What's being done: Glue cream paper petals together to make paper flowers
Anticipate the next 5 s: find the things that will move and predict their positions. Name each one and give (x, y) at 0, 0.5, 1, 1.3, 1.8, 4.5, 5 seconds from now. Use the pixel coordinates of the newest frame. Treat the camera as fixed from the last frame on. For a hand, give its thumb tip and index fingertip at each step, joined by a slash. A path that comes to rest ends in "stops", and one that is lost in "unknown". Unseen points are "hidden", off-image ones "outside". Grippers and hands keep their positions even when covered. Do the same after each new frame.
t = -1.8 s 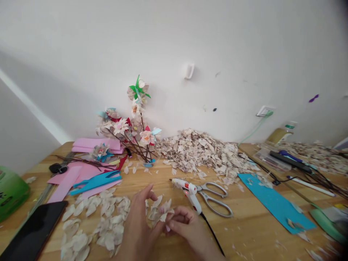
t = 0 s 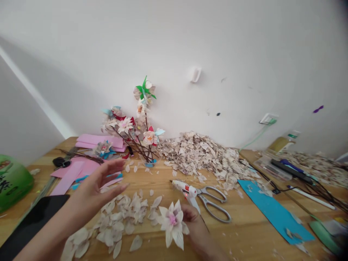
cream paper flower with pink center: (173, 222) (166, 234) (164, 244) (163, 244) (162, 239) stops
left hand: (125, 181)/(125, 163) (103, 168)/(101, 154) (109, 177)/(108, 161) (123, 190)/(127, 177) (113, 207)/(126, 202) (122, 162)/(121, 157) (119, 164)/(119, 158)
right hand: (169, 225)/(173, 218) (171, 230)/(168, 230) (175, 237)/(164, 242) (182, 235)/(166, 231) (183, 221)/(172, 216) (203, 193)/(201, 187) (205, 194)/(201, 185)

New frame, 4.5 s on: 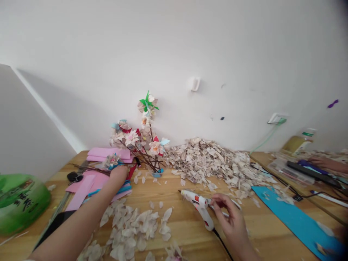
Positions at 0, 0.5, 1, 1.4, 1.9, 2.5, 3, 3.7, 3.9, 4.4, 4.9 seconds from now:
white hot glue gun: (197, 201) (197, 201) (197, 201) (195, 201) (190, 204) (191, 206) (195, 200) (200, 200) (199, 200) (197, 203) (196, 203)
long translucent glue stick: hidden hidden hidden (137, 166) (206, 228) (209, 224) (245, 225) (240, 212) (240, 213) (235, 212) (235, 213)
left hand: (130, 173)/(130, 168) (128, 175)/(127, 169) (131, 177)/(132, 170) (148, 183)/(151, 181) outside outside (186, 222)/(196, 212) (149, 231)/(159, 207) (128, 215)/(138, 200) (127, 244)/(149, 228) (125, 241)/(142, 234)
right hand: (215, 204)/(212, 198) (217, 205)/(212, 194) (202, 223)/(192, 202) (191, 208)/(187, 200) (188, 211)/(184, 207) (189, 211)/(184, 208) (188, 206)/(187, 209) (193, 205)/(191, 212) (192, 204)/(191, 215) (190, 209)/(189, 217) (189, 209)/(189, 217)

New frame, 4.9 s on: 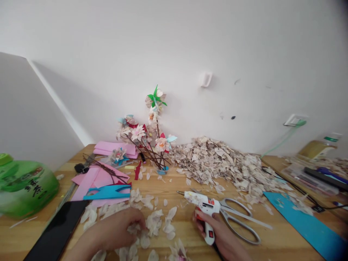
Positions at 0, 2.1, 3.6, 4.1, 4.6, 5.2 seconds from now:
white hot glue gun: (204, 203) hidden hidden (203, 226) stops
long translucent glue stick: (247, 217) hidden hidden (260, 252) (263, 254) (259, 255)
left hand: (129, 236)/(145, 230) (163, 200)/(153, 189) stops

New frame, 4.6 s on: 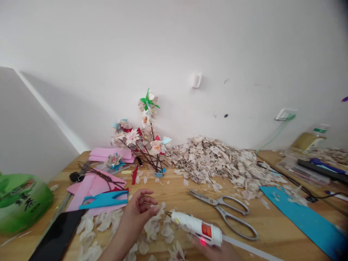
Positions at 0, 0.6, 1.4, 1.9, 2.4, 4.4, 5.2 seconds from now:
cream paper flower with pink center: (177, 254) (177, 254) (177, 254) (177, 254) (177, 254) (174, 242) (173, 236)
white hot glue gun: (199, 228) (198, 230) (197, 217) (194, 213) (196, 211) stops
long translucent glue stick: (253, 250) (250, 252) (262, 248) (245, 227) (246, 230) stops
cream paper petal: (162, 209) (161, 209) (161, 207) (158, 207) (155, 206) hidden hidden
left hand: (159, 206)/(151, 194) (159, 206)/(152, 194) (158, 205)/(150, 192) (156, 202)/(148, 191) (153, 200)/(146, 189) unknown
right hand: (192, 237)/(189, 226) (192, 238)/(189, 227) (192, 221)/(190, 221) (198, 225)/(197, 212) unknown

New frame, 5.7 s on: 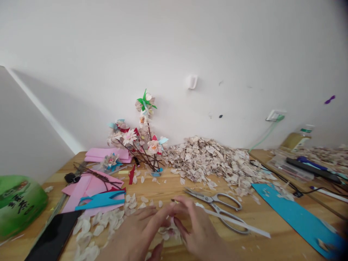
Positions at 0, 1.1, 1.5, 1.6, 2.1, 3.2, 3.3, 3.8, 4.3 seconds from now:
cream paper flower with pink center: (170, 230) (170, 207) (171, 200) (171, 201) (167, 209) (164, 224) (164, 224) (163, 223) (161, 222)
left hand: (146, 245)/(176, 205) (155, 218)/(147, 186) (165, 218)/(145, 186) (164, 218)/(145, 186) (159, 208)/(135, 182) (157, 212)/(138, 176) (156, 211)/(138, 177) (154, 218)/(141, 177) (157, 219)/(142, 180)
right hand: (179, 218)/(174, 201) (165, 218)/(170, 218) (167, 211)/(166, 213) (168, 208)/(166, 212) (165, 216)/(166, 228) (167, 223)/(165, 244) (167, 224)/(166, 245) (168, 226)/(166, 247) (169, 230)/(171, 249)

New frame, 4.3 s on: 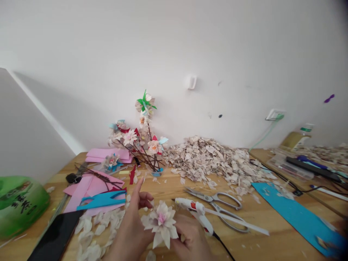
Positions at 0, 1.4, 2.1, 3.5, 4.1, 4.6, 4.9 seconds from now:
cream paper flower with pink center: (162, 221) outside outside outside outside stops
left hand: (157, 218)/(142, 180) outside (113, 232)/(122, 215) (116, 243)/(127, 227) (97, 226)/(101, 210) (92, 231)/(99, 217) (82, 233)/(91, 212)
right hand: (169, 229)/(171, 247) outside outside outside outside/(176, 237) (184, 254)/(171, 245) (186, 244)/(173, 237)

